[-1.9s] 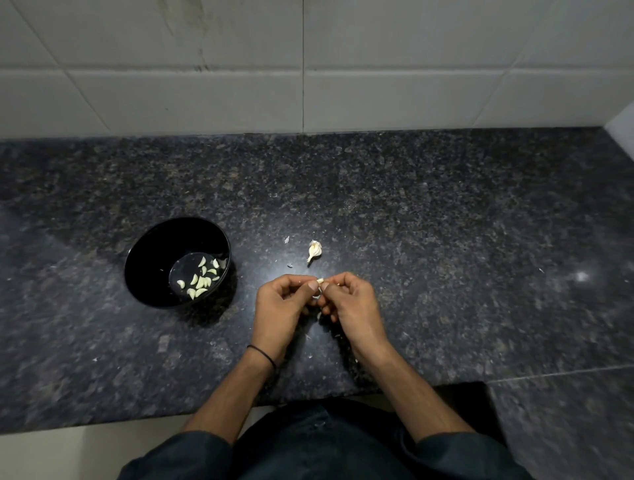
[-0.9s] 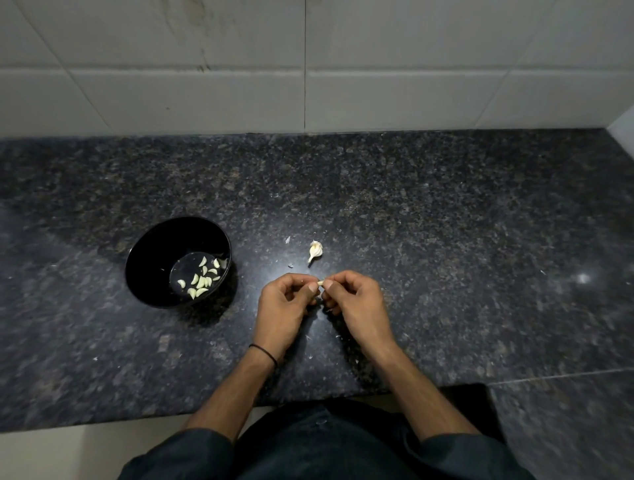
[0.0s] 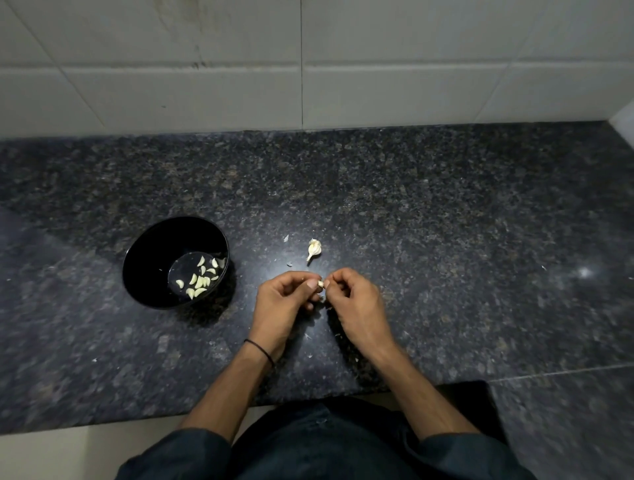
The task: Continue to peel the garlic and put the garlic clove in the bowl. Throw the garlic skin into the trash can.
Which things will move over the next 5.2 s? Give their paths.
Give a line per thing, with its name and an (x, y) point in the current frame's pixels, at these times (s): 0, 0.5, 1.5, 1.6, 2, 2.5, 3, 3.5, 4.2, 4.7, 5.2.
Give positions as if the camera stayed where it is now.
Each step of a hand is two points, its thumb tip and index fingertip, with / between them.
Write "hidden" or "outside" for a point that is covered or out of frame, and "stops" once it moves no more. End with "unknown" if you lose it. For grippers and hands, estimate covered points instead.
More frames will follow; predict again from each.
small garlic clove: (321, 284) (322, 286) (318, 287) (318, 287) (317, 287) (319, 286) (318, 285) (305, 289) (271, 291) stops
papery garlic skin: hidden hidden hidden hidden hidden hidden (325, 288) (336, 297) hidden hidden hidden
left hand: (315, 284)/(319, 281) (316, 288)/(324, 283) (316, 290)/(316, 275) (315, 290)/(316, 277) (316, 290)/(317, 279) (318, 289)/(320, 279) (315, 290)/(317, 276) (303, 289)/(305, 281) (269, 292)/(271, 291) (258, 303)/(262, 296) (293, 330)/(298, 326)
right hand: (329, 282)/(325, 288) (334, 281)/(330, 286) (326, 287)/(326, 286) (325, 287)/(322, 288) (325, 285)/(323, 290) (323, 282)/(323, 290) (328, 279)/(324, 287) (343, 287)/(341, 299) (313, 280)/(306, 279) (304, 297)/(291, 281) (350, 346)/(332, 334)

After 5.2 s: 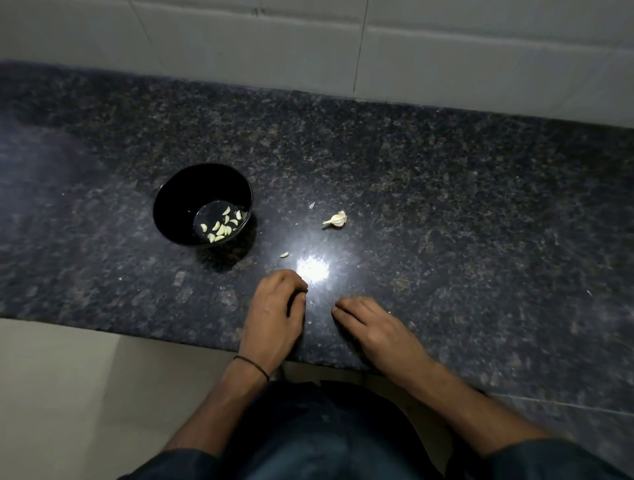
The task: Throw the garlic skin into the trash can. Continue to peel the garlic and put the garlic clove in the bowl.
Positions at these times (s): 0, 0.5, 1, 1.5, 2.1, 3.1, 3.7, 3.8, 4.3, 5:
papery garlic skin: hidden hidden (400, 328) outside outside hidden hidden hidden hidden hidden
left hand: (298, 294)/(304, 291) (299, 302)/(307, 296) (323, 304)/(331, 304) outside outside outside outside outside outside outside
right hand: (351, 322)/(336, 307) (354, 314)/(345, 307) (400, 330)/(407, 318) outside outside outside outside outside outside outside

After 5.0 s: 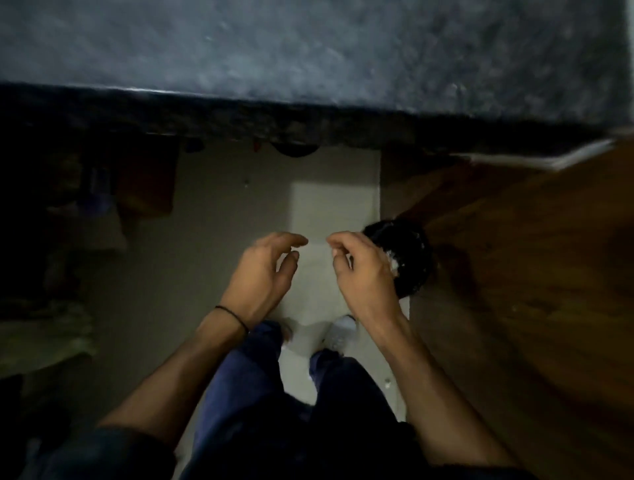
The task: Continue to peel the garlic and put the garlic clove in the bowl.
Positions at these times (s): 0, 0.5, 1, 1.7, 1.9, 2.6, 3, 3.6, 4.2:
left hand: (297, 253)/(310, 242) outside outside outside outside outside outside outside outside
right hand: (342, 251)/(333, 241) outside outside outside outside outside outside outside outside

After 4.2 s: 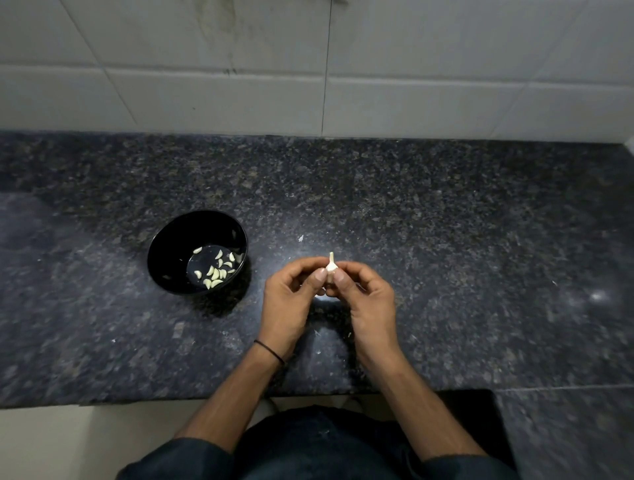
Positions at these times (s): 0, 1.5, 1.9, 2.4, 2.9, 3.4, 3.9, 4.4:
left hand: (322, 274)/(326, 263) (331, 274)/(335, 265) (330, 273)/(330, 263) (332, 274)/(332, 266) (327, 270)/(329, 260) (324, 269)/(329, 254) (332, 276)/(336, 260) (334, 277)/(339, 261)
right hand: (336, 273)/(333, 268) (346, 269)/(339, 266) (343, 266)/(336, 262) (346, 268)/(339, 267) (338, 270)/(338, 261) (337, 274)/(338, 266) (342, 274)/(338, 276) (348, 267)/(341, 269)

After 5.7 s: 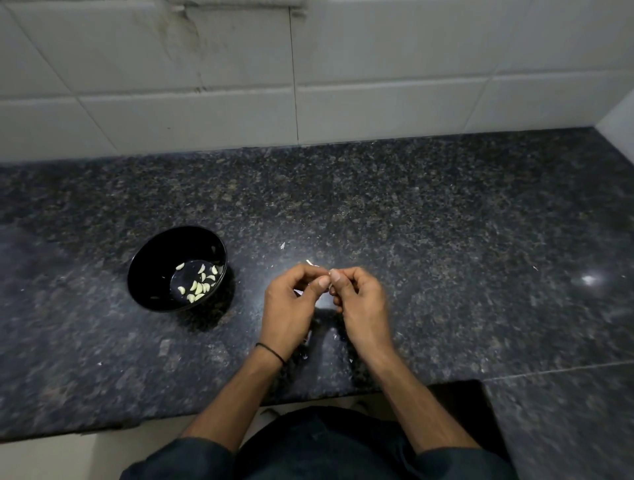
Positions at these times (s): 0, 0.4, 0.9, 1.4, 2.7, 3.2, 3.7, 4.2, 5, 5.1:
left hand: (325, 278)/(330, 276) (324, 283)/(327, 286) (324, 288)/(327, 300) (323, 288)/(320, 296) (319, 287)/(321, 293) (321, 278)/(329, 290) (319, 277)/(325, 291) (317, 286)/(315, 295) (322, 280)/(328, 294) (327, 282)/(329, 290)
right hand: (335, 271)/(329, 281) (332, 281)/(328, 284) (336, 289)/(334, 291) (336, 291)/(330, 294) (334, 293)/(329, 289) (340, 276)/(330, 287) (328, 279)/(327, 285) (332, 287)/(331, 295) (338, 277)/(338, 289) (341, 276)/(341, 290)

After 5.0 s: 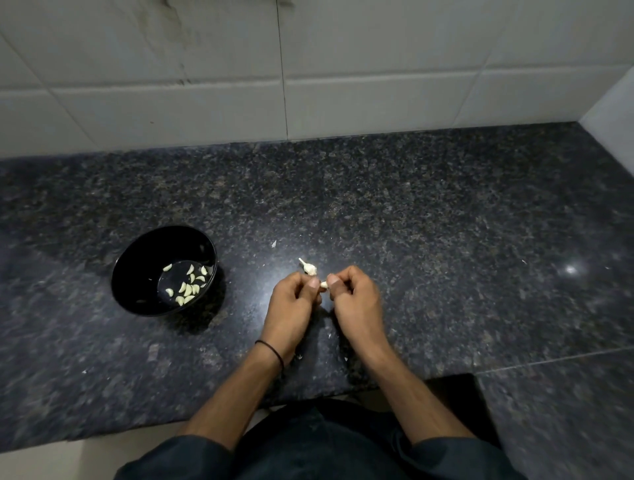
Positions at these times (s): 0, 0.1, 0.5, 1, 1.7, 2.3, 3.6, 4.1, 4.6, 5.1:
left hand: (316, 279)/(321, 293) (320, 281)/(323, 289) (317, 286)/(315, 299) (309, 293)/(308, 299) (308, 281)/(311, 292) (314, 287)/(315, 294) (310, 290)/(311, 300) (314, 294)/(320, 292) (317, 295)/(319, 294) (317, 298)/(319, 295)
right hand: (331, 276)/(332, 288) (334, 274)/(335, 289) (327, 278)/(330, 297) (319, 285)/(323, 297) (321, 277)/(327, 298) (330, 283)/(324, 289) (334, 287)/(326, 285) (341, 284)/(331, 283) (329, 291)/(323, 293) (332, 293)/(326, 300)

